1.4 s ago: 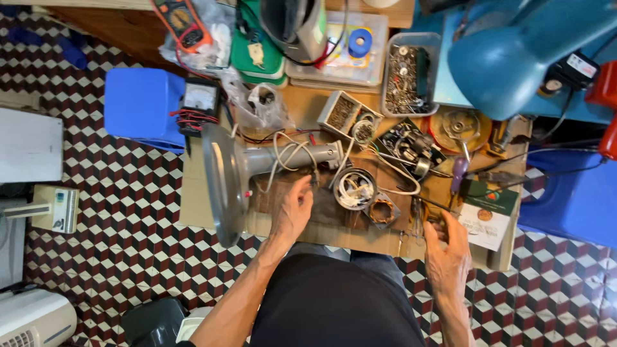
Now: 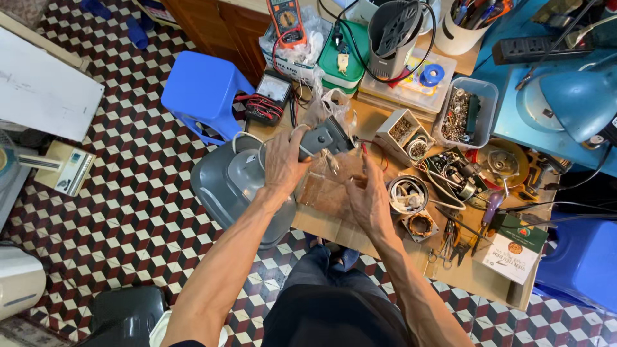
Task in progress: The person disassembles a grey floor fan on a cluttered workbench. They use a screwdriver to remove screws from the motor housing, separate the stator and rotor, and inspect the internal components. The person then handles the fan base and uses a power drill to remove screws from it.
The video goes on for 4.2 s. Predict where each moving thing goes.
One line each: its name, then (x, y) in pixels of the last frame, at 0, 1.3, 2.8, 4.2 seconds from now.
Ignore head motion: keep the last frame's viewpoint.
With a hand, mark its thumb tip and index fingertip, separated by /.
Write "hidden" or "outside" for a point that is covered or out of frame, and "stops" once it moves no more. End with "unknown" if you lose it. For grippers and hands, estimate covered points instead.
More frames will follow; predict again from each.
grey fan base with stand: (253, 183) (205, 84) (180, 85) (180, 85)
left hand: (316, 158)/(306, 126) (175, 57)/(150, 47) (327, 222)/(326, 209) (361, 218)/(357, 189)
right hand: (348, 184)/(366, 158) (268, 232)/(279, 229) (347, 162)/(358, 145) (394, 246)/(425, 225)

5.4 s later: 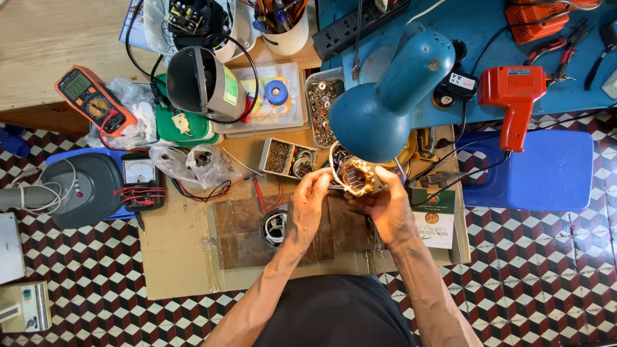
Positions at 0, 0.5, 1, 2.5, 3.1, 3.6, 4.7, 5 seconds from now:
copper-wound motor stator with white lead: (360, 177) (360, 169) (359, 167) (350, 173) (347, 205) (355, 222) (356, 203) (343, 195)
left hand: (325, 177)/(332, 170) (340, 176)/(336, 157) (340, 175)/(338, 158) (325, 175)/(326, 175) (318, 173)/(333, 172) (261, 151)/(274, 144) (219, 174)/(220, 167) (249, 200)/(248, 219)
right hand: (381, 169)/(362, 163) (392, 155)/(359, 154) (390, 155)/(358, 153) (375, 168)/(344, 169) (371, 194)/(341, 197) (381, 213)/(355, 215) (379, 191)/(351, 199) (364, 183)/(339, 187)

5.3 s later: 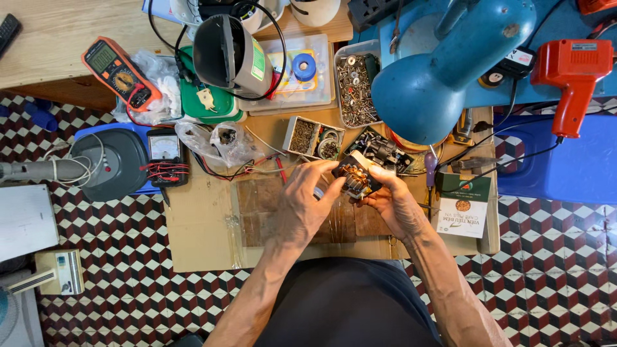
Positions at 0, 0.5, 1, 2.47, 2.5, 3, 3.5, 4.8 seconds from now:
copper-wound motor stator with white lead: (357, 177) (359, 172) (351, 165) (349, 175) (349, 175) (347, 175) (345, 174) (365, 208)
left hand: (342, 180)/(332, 163) (345, 165)/(341, 157) (336, 177)/(342, 178) (340, 183)/(337, 164) (340, 183)/(337, 164) (335, 184)/(332, 160) (331, 179)/(332, 162) (295, 199)/(292, 184)
right hand: (375, 168)/(356, 165) (377, 165)/(360, 161) (353, 177)/(365, 155) (337, 196)/(370, 163) (338, 196)/(370, 163) (338, 198)/(377, 161) (332, 204)/(374, 157) (384, 200)/(363, 211)

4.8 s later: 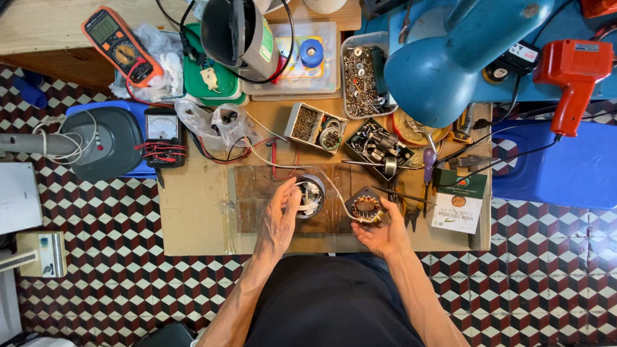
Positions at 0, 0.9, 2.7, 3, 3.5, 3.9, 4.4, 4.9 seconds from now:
grey fan base with stand: (92, 144) (92, 144) (138, 155) (177, 178) (268, 191) (330, 163) (302, 138) (236, 142)
copper-wound motor stator with white lead: (365, 206) (334, 212) hidden (354, 201) stops
small silver screw: hidden hidden hidden hidden (261, 217) (318, 190) (297, 159) (267, 171)
left hand: (296, 192)/(294, 178) (243, 208)/(264, 194) outside/(11, 173) outside/(45, 215) (167, 190)/(205, 184) (232, 157)/(264, 156) (229, 154)/(256, 156) (230, 213)/(210, 196)
right hand: (384, 199)/(363, 209) (329, 203)/(326, 211) (254, 275)/(269, 270) (198, 257)/(215, 239) (242, 245)/(270, 213) (299, 213)/(329, 189) (293, 198)/(309, 177) (286, 209)/(304, 178)

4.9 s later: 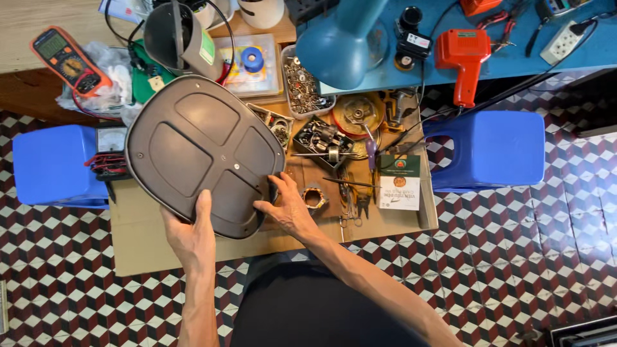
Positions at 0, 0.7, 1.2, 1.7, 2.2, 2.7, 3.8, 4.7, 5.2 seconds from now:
grey fan base with stand: (204, 156) (230, 158) (219, 170) (228, 180) (220, 189) (195, 206) (178, 211) (177, 213) (167, 218)
purple-handled screwdriver: (372, 159) (372, 159) (372, 159) (394, 151) (422, 142) (331, 188) (288, 207) (280, 207) (280, 197)
small silver screw: (237, 166) (244, 165) (239, 174) (258, 173) (253, 183) (235, 196) (240, 192) stops
left hand: (204, 198)/(182, 189) (212, 199)/(204, 195) (215, 206)/(214, 208) (233, 210)/(232, 205) (233, 225)/(222, 212) (168, 198)/(141, 189) (168, 196)/(150, 195) (169, 196)/(152, 194) (159, 194)/(152, 194)
right hand: (257, 205)/(272, 178) (396, 170)/(395, 167) (381, 145)/(383, 140) (379, 129)/(390, 126) (419, 138)/(425, 130) (335, 202)/(333, 193) (299, 213)/(294, 199) (292, 205)/(286, 194) (308, 198)/(286, 179)

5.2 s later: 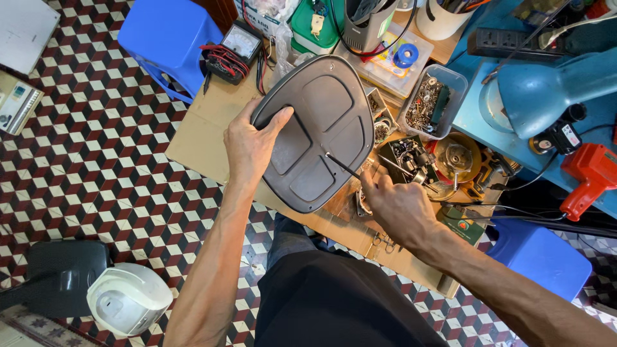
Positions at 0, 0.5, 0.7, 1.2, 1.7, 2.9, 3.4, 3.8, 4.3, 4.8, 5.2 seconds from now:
purple-handled screwdriver: (368, 182) (376, 175) (378, 183) (377, 195) (375, 199) (349, 205) (371, 198) (401, 179) (393, 204) (392, 145) (375, 112)
small silver screw: (327, 154) (332, 151) (328, 152) (324, 158) (321, 158) (358, 160) (390, 155) (417, 142) hidden hidden hidden
left hand: (292, 108)/(277, 103) (282, 100)/(279, 103) (269, 104)/(277, 105) (276, 95)/(289, 104) (278, 102)/(286, 75) (293, 98)/(306, 89) (288, 92)/(294, 62) (286, 88)/(286, 67) (290, 81)/(285, 70) (312, 88)/(298, 57) (325, 80)/(303, 62)
right hand: (381, 199)/(374, 171) (378, 180)/(379, 165) (365, 186)/(375, 172) (358, 186)/(360, 178) (347, 183)/(348, 178) (355, 160)/(362, 158) (394, 165)/(394, 157) (424, 143)/(421, 143) (421, 162)/(410, 159) (392, 162)/(395, 144) (378, 123)/(376, 107)

